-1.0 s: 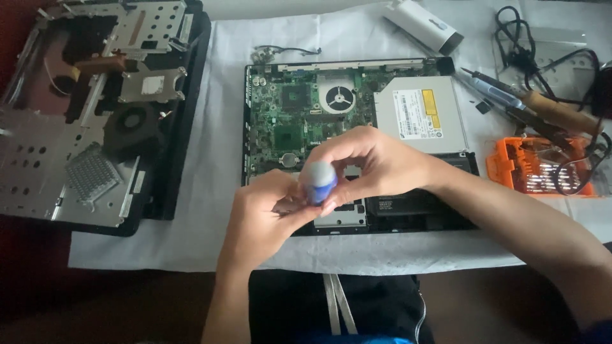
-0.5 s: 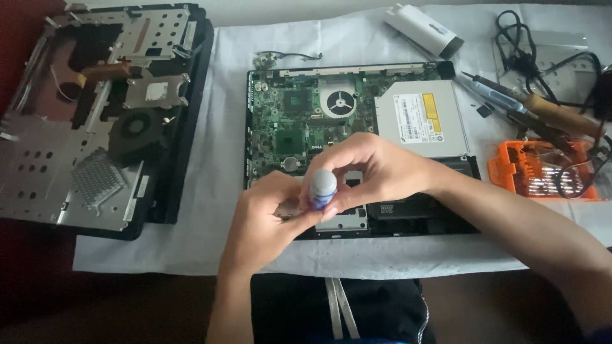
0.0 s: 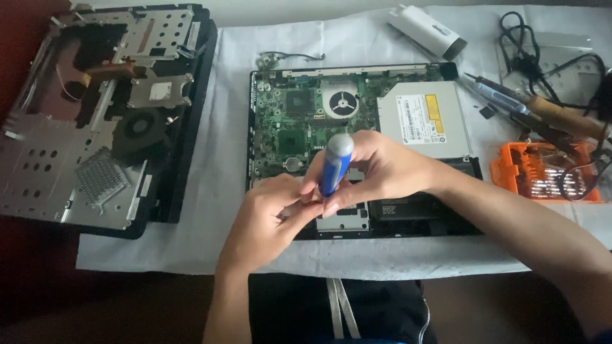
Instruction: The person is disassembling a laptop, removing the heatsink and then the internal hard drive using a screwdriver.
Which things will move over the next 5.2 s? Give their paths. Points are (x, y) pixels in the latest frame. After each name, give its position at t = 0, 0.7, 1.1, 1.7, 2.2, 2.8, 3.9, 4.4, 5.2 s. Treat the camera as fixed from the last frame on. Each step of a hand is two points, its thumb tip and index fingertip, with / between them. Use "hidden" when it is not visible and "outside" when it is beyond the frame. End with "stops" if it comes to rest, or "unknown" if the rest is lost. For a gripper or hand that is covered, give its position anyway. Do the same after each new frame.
blue screwdriver with grey cap: (334, 167) (327, 174) (363, 184) (374, 182) (383, 191) (393, 182) (389, 185) (383, 175) (389, 183)
left hand: (325, 206)/(321, 209) (322, 206)/(319, 203) (363, 210)/(357, 213) (365, 205)/(355, 215) (367, 207)/(358, 218) (371, 212)/(375, 214) (370, 210)/(369, 214) (372, 205)/(370, 217) (370, 209)/(369, 207)
right hand: (328, 214)/(306, 192) (328, 212)/(306, 194) (373, 232)/(356, 209) (375, 227)/(377, 196) (379, 236)/(400, 180) (395, 212)/(371, 213) (409, 228)/(374, 202) (388, 202)/(365, 195) (391, 207)/(376, 204)

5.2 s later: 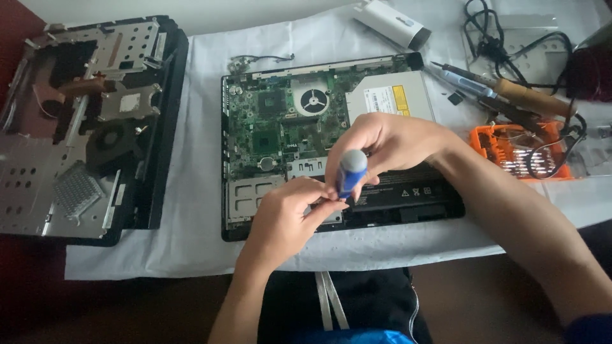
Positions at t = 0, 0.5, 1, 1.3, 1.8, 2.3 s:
blue screwdriver with grey cap: (350, 175) (357, 177) (366, 174) (349, 175) (346, 172) (340, 170)
left hand: (338, 202)/(336, 200) (354, 190)/(373, 158) (388, 189)/(374, 151) (386, 185)/(349, 151) (372, 195)/(355, 150) (349, 201)/(355, 180)
right hand: (348, 198)/(332, 196) (356, 186)/(359, 196) (360, 196)/(346, 186) (352, 194)/(340, 195) (351, 180)/(361, 190) (351, 216)/(354, 199)

